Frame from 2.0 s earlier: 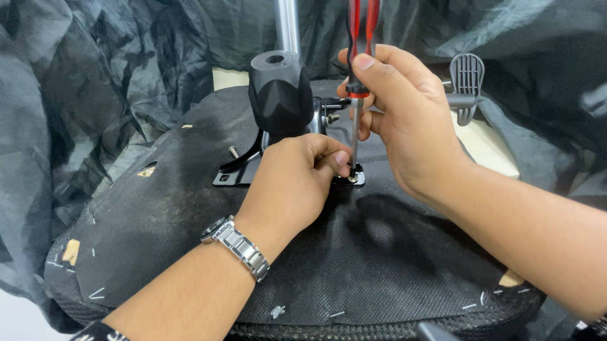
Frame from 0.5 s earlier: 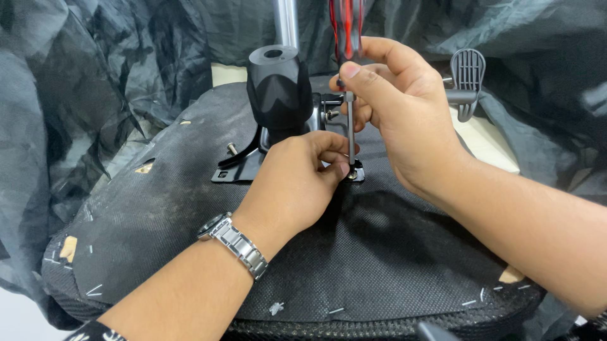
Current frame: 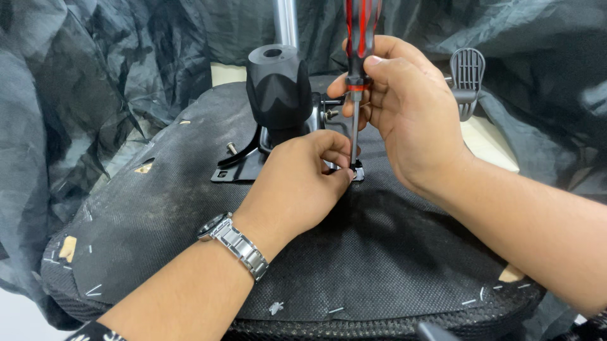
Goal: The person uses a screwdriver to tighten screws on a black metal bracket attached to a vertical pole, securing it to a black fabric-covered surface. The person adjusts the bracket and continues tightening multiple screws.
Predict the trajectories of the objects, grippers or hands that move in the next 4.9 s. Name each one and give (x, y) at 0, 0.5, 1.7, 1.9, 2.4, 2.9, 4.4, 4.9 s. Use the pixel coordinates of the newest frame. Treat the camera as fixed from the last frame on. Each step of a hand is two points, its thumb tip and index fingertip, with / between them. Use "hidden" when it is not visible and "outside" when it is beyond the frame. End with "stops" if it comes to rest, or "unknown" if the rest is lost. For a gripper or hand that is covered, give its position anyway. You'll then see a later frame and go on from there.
red and black screwdriver: (357, 82) (361, 83) (361, 80) (362, 82) (357, 81) (359, 76) (363, 80) (381, 83)
right hand: (381, 57)/(352, 48) (353, 64)/(357, 49) (385, 60)/(348, 55) (359, 60)/(347, 59) (360, 61)/(356, 49) (339, 70)/(344, 54) (340, 72)/(351, 53) (362, 58)/(361, 57)

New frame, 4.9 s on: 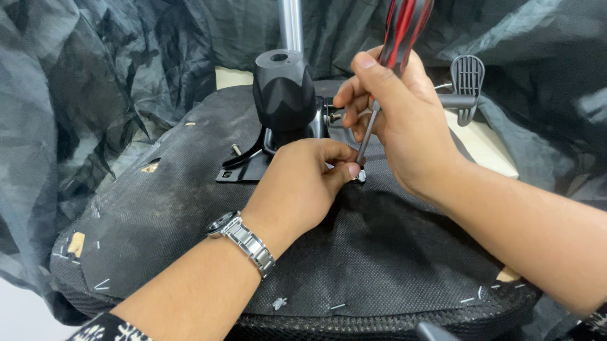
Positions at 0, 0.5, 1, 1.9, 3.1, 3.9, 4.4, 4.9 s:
red and black screwdriver: (384, 87) (391, 86) (367, 83) (366, 81) (356, 85) stops
left hand: (357, 169)/(353, 164) (358, 171)/(351, 172) (358, 170)/(346, 170) (361, 174)/(348, 169) (359, 172)/(349, 165) (359, 179)/(348, 172) stops
right hand: (366, 63)/(365, 62) (362, 61)/(372, 62) (351, 71)/(355, 74) (359, 70)/(358, 42) (376, 62)/(356, 56) (365, 65)/(359, 60) (368, 63)/(355, 56) (344, 75)/(345, 65)

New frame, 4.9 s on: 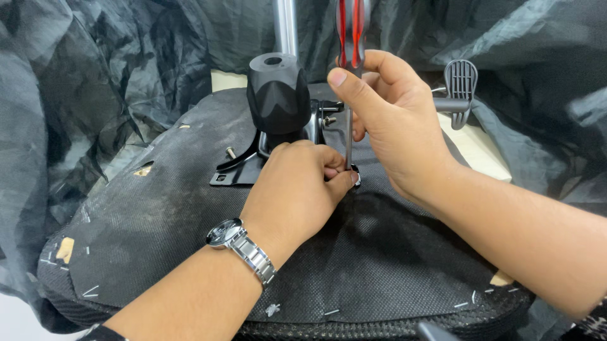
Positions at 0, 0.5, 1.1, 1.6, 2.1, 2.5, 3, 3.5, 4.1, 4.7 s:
red and black screwdriver: (350, 87) (358, 88) (361, 88) (350, 89) (343, 89) (343, 87) (336, 90) (361, 88) (356, 89) (351, 90)
right hand: (338, 78)/(339, 69) (377, 66)/(352, 63) (347, 75)/(351, 68) (363, 68)/(348, 62) (333, 90)/(344, 81) (363, 76)/(345, 76) (327, 101)/(334, 91) (371, 79)/(340, 80) (344, 83)/(335, 73) (373, 74)/(341, 64)

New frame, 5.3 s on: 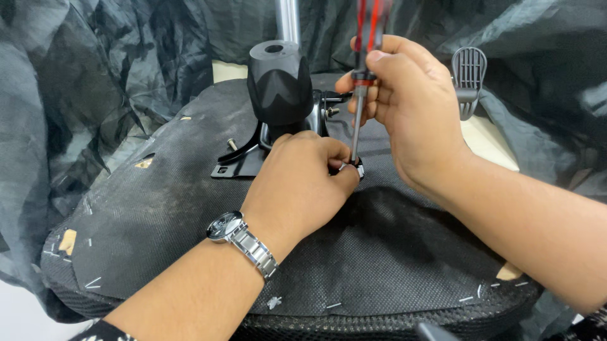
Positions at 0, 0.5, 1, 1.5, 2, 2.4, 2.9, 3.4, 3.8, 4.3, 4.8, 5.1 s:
right hand: (380, 54)/(359, 52) (351, 62)/(368, 30) (376, 51)/(352, 40) (357, 69)/(361, 51) (363, 63)/(366, 40) (359, 63)/(364, 49) (377, 73)/(381, 44) (360, 72)/(377, 26) (350, 79)/(367, 40) (378, 76)/(363, 47) (363, 67)/(359, 35) (357, 66)/(375, 46)

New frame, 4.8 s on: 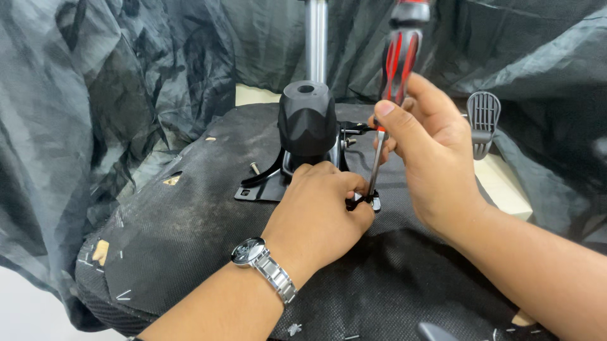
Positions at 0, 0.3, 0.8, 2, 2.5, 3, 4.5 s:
left hand: (367, 209)/(364, 196) (367, 209)/(361, 198) (363, 209)/(363, 197) (362, 198)/(364, 186) (371, 195)/(366, 186) (365, 187)/(372, 182) (375, 196)/(365, 198)
right hand: (384, 108)/(382, 78) (379, 106)/(395, 88) (408, 101)/(387, 81) (406, 101)/(393, 76) (373, 108)/(376, 90) (394, 96)/(380, 91) (374, 104)/(388, 78)

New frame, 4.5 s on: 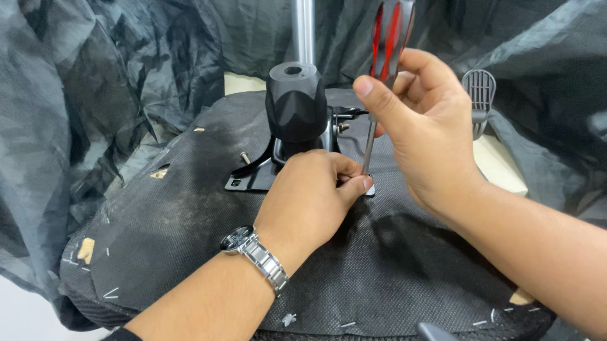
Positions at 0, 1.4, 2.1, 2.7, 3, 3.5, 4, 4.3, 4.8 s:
red and black screwdriver: (377, 97) (376, 100) (391, 102) (371, 98) (370, 98) (374, 98) (380, 99) (379, 96) (400, 103)
left hand: (369, 183)/(359, 185) (367, 179)/(360, 179) (369, 181)/(357, 181) (362, 175)/(358, 173) (364, 179)/(358, 175) (359, 171)/(358, 172) (368, 179)/(362, 175) (366, 175)/(358, 176) (366, 187)/(358, 188)
right hand: (364, 85)/(379, 58) (392, 74)/(378, 63) (385, 85)/(369, 79) (375, 86)/(375, 76) (393, 77)/(377, 74) (372, 83)/(382, 64) (364, 88)/(376, 71) (381, 79)/(383, 68) (378, 79)/(375, 71)

